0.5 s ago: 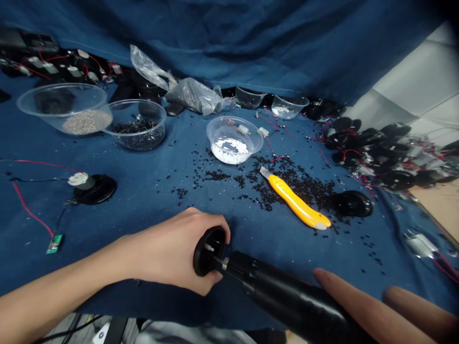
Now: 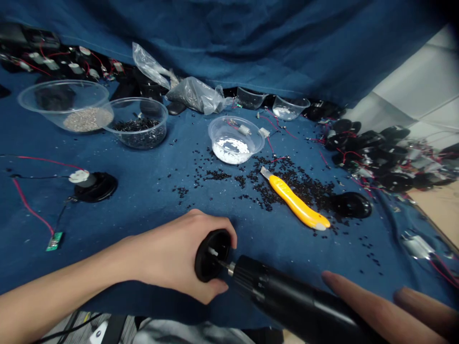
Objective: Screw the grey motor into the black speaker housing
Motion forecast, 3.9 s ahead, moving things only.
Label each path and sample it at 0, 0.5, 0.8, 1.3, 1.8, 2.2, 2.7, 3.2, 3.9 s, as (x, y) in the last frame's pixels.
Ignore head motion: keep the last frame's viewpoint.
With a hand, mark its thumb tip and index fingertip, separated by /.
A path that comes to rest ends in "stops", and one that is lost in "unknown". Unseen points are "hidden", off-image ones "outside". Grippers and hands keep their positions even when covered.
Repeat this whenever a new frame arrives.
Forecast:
black speaker housing with grey motor and wires: (213, 255) (210, 230) (225, 211) (286, 201) (322, 194) (309, 193) (296, 198) (287, 215) (314, 228)
left hand: (218, 283)/(231, 257) (226, 283)/(238, 219) (234, 231)/(254, 186) (257, 229)/(268, 172) (276, 307)/(304, 217) (259, 218)/(260, 217) (244, 183)/(249, 179) (280, 244)/(276, 242) (329, 256)/(316, 264)

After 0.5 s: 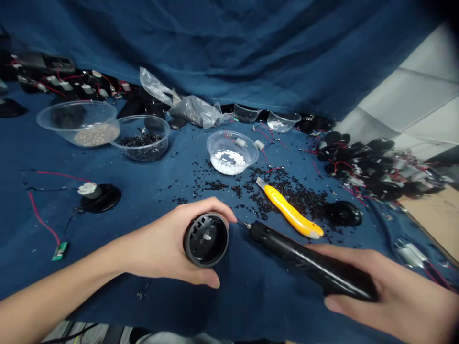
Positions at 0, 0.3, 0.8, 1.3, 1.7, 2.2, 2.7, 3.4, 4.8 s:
black electric screwdriver: (312, 265) (303, 265) (308, 272) stops
black speaker housing with grey motor and wires: (207, 239) (221, 221) (275, 211) (304, 205) (297, 203) (287, 207) (278, 224) (297, 235) (234, 213)
yellow utility knife: (290, 210) (290, 210) (290, 210) (290, 210) (290, 210) (290, 210) (290, 210) (290, 210) (289, 229)
left hand: (222, 289)/(233, 228) (229, 239)/(247, 197) (250, 237)/(259, 184) (265, 308)/(290, 225) (251, 227)/(253, 226) (237, 195)/(243, 190) (272, 252)/(269, 250) (308, 260)/(301, 269) (256, 255)/(252, 205)
right hand: (327, 289)/(310, 248) (288, 234)/(283, 219) (282, 222)/(272, 194) (319, 206)/(292, 188) (311, 209)/(284, 190) (307, 204)/(275, 194) (295, 248)/(270, 203) (324, 252)/(319, 213) (289, 243)/(278, 218)

